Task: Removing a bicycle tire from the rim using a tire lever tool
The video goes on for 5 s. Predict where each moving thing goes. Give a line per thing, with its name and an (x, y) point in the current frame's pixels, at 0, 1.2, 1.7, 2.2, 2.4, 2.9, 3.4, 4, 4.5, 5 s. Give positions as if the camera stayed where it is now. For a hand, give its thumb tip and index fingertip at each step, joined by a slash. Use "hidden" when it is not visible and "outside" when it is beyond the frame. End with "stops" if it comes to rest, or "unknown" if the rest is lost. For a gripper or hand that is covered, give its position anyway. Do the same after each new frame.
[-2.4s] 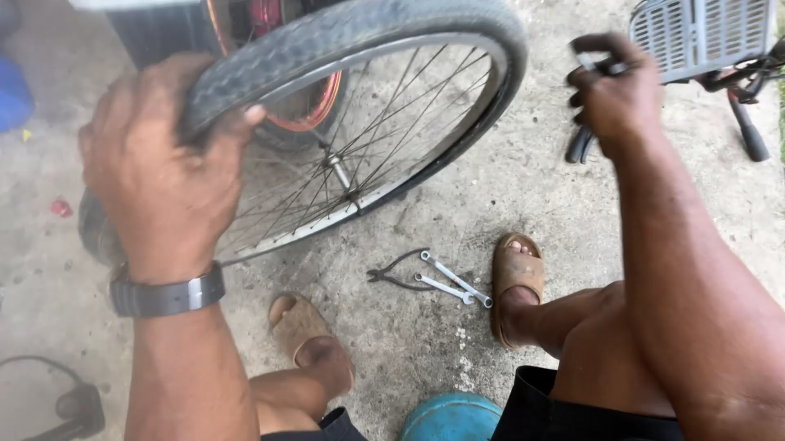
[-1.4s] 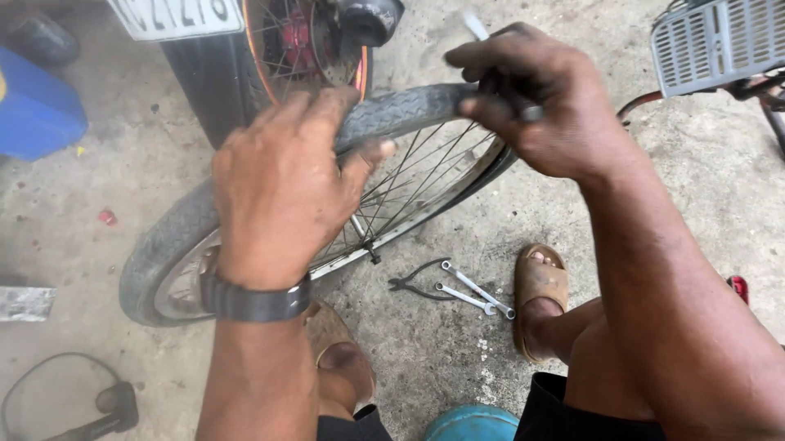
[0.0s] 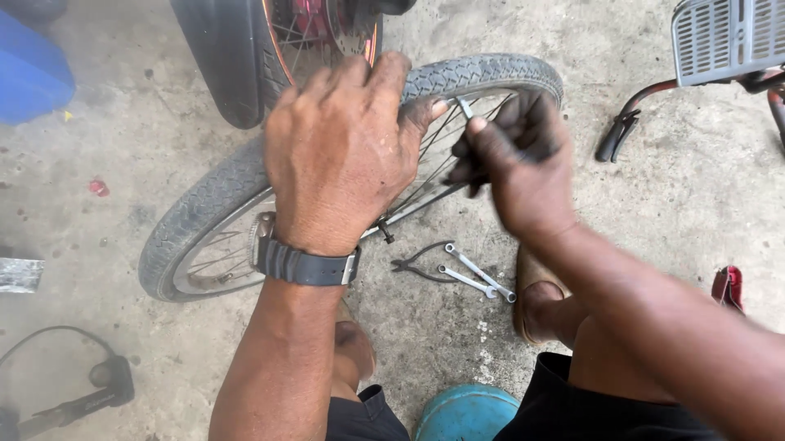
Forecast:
spoked bicycle wheel with gray tire: (350, 184) (369, 167) (360, 170) (356, 180) (356, 179) (384, 176) (394, 173) (406, 178) (422, 172) (431, 177)
T-shaped metal tire lever: (493, 145) (489, 117) (477, 119) (464, 143) (450, 144) (464, 137) (484, 130) (488, 121) (490, 132) (492, 140)
left hand: (437, 100)/(391, 66) (370, 94)/(347, 35) (369, 91)/(330, 38) (349, 108)/(307, 57) (347, 102)/(289, 39) (375, 90)/(336, 39) (312, 120)/(269, 69) (364, 106)/(305, 42) (394, 99)/(333, 30) (401, 110)/(344, 44)
right hand: (473, 124)/(498, 131) (529, 65)/(512, 63) (503, 78)/(490, 64) (502, 95)/(486, 87) (507, 85)/(461, 80) (533, 84)/(490, 75) (543, 73)/(505, 68) (554, 61)/(520, 71) (569, 63)/(522, 78) (589, 69)/(498, 76)

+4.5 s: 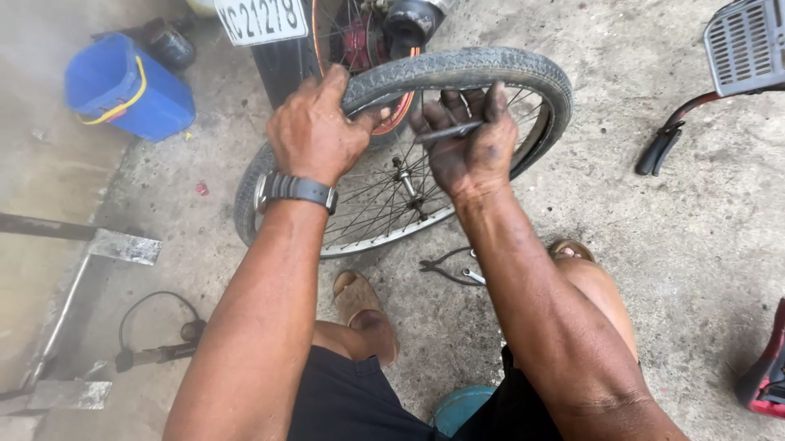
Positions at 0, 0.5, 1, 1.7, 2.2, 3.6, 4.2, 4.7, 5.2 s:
spoked bicycle wheel with gray tire: (404, 163) (404, 164) (414, 135) (388, 155) (353, 163) (361, 161) (361, 153) (358, 167) (348, 174)
T-shaped metal tire lever: (449, 130) (440, 133) (471, 138) (533, 116) (476, 98) (425, 141) (447, 142) (436, 111) (414, 75)
left hand: (385, 109)/(344, 64) (384, 116)/(349, 73) (384, 57)/(343, 56) (347, 133)/(318, 119) (333, 134)/(311, 117) (358, 128)/(313, 108) (323, 132)/(311, 110) (361, 128)/(336, 97) (355, 123)/(332, 105)
right hand: (502, 76)/(472, 89) (492, 78)/(449, 89) (513, 71)/(468, 98) (508, 126)/(510, 80) (439, 110)/(445, 105) (402, 132)/(405, 128) (431, 147)/(434, 133) (417, 111)/(421, 113) (411, 94)/(398, 101)

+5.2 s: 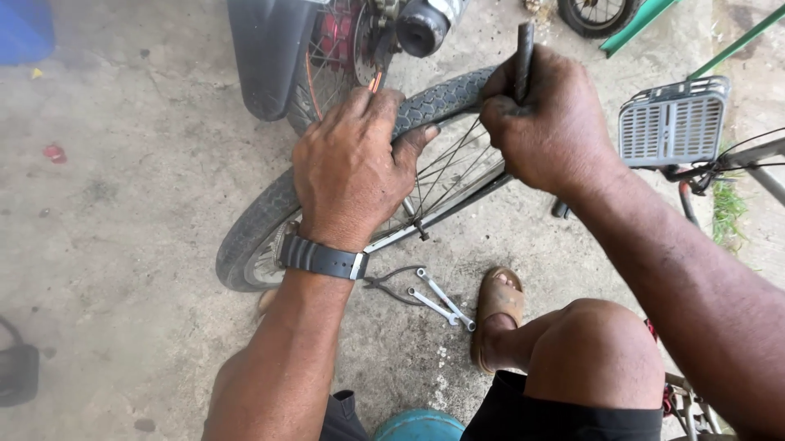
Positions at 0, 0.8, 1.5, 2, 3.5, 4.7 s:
spoked bicycle wheel with gray tire: (400, 184) (407, 161) (397, 171) (387, 180) (390, 173) (429, 174)
T-shaped metal tire lever: (518, 92) (456, 172) (522, 124) (524, 90) (439, 158) (524, 145)
left hand: (434, 127)/(395, 97) (412, 119)/(391, 58) (421, 131)/(376, 81) (410, 128)/(372, 86) (403, 128)/(357, 93) (400, 126)/(358, 73)
right hand: (504, 111)/(485, 115) (441, 166)/(438, 155) (492, 121)/(492, 140) (489, 100)/(490, 120) (431, 134)/(413, 125) (519, 112)/(528, 91)

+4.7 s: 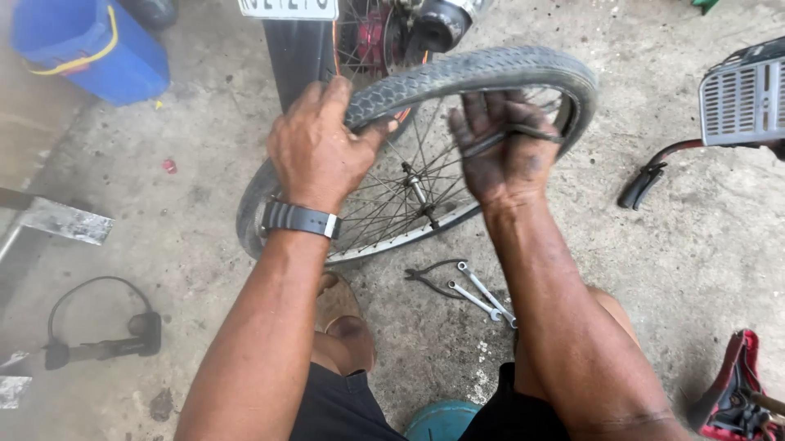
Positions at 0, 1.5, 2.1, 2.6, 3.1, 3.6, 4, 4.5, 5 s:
spoked bicycle wheel with gray tire: (415, 169) (454, 153) (475, 166) (469, 167) (475, 171) (477, 168) (478, 159) (476, 157) (494, 155)
T-shaped metal tire lever: (505, 135) (446, 159) (554, 125) (537, 132) (532, 151) (527, 154) (539, 137) (540, 150) (558, 161)
left hand: (388, 126)/(346, 83) (402, 111)/(384, 88) (437, 120)/(392, 90) (438, 117)/(405, 79) (445, 124)/(423, 83) (449, 116)/(434, 62) (447, 199)/(431, 160) (496, 107)/(463, 101) (512, 105)/(466, 91)
right hand: (499, 103)/(502, 81) (444, 125)/(469, 79) (568, 90)/(569, 64) (538, 104)/(549, 89) (538, 137)/(553, 120) (525, 119)/(529, 106) (573, 89)/(567, 88) (572, 95)/(552, 89) (587, 110)/(578, 107)

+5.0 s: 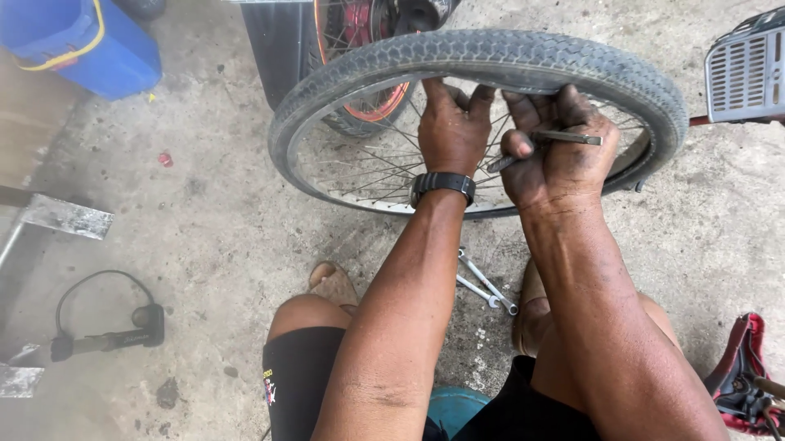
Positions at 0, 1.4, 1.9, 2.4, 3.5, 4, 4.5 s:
spoked bicycle wheel with gray tire: (473, 137) (503, 134) (452, 128) (475, 129) (489, 146) (500, 150) (510, 153)
T-shaped metal tire lever: (537, 142) (455, 155) (456, 170) (489, 122) (632, 85) (660, 83) (686, 82)
left hand: (492, 84)/(446, 72) (435, 125)/(427, 126) (418, 138)/(434, 107) (473, 172)/(451, 127) (493, 268)/(497, 236) (484, 250)/(486, 227) (420, 160)/(402, 151)
right hand: (566, 87)/(556, 83) (495, 85)/(524, 85) (514, 77)/(510, 78) (507, 59)/(497, 66) (661, 38)/(646, 15) unknown

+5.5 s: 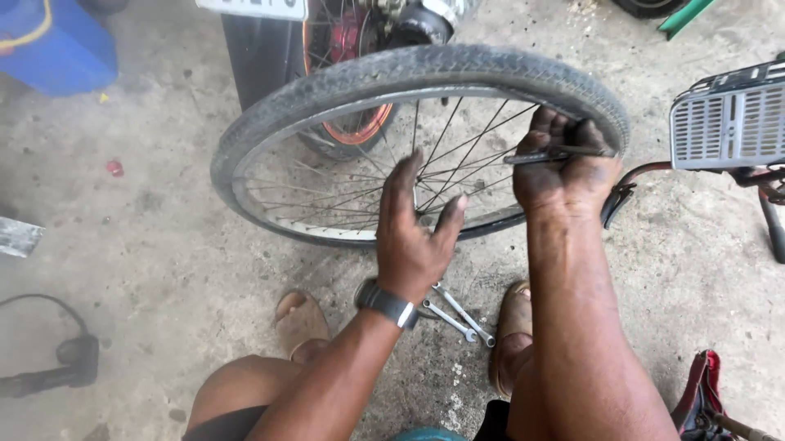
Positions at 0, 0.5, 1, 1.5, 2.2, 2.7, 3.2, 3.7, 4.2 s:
spoked bicycle wheel with gray tire: (420, 159) (424, 166) (426, 186) (430, 198) (431, 190) (432, 195) (434, 186) (449, 177) (453, 187)
T-shaped metal tire lever: (554, 154) (538, 168) (522, 172) (536, 184) (527, 171) (520, 176) (510, 174) (532, 168) (573, 173)
left hand: (451, 195)/(410, 153) (471, 138)/(421, 126) (444, 126)/(416, 96) (467, 142)/(434, 104) (484, 139)/(452, 111) (476, 140)/(445, 118) (474, 125)/(451, 131) (496, 129)/(465, 117) (345, 171)/(342, 171)
right hand: (593, 128)/(578, 127) (582, 137)/(565, 136) (565, 135)/(546, 136) (579, 142)/(557, 137) (571, 142)/(553, 145) (575, 143)/(542, 143) (561, 144)/(531, 139) (583, 139)/(562, 132) (626, 150)/(609, 145)

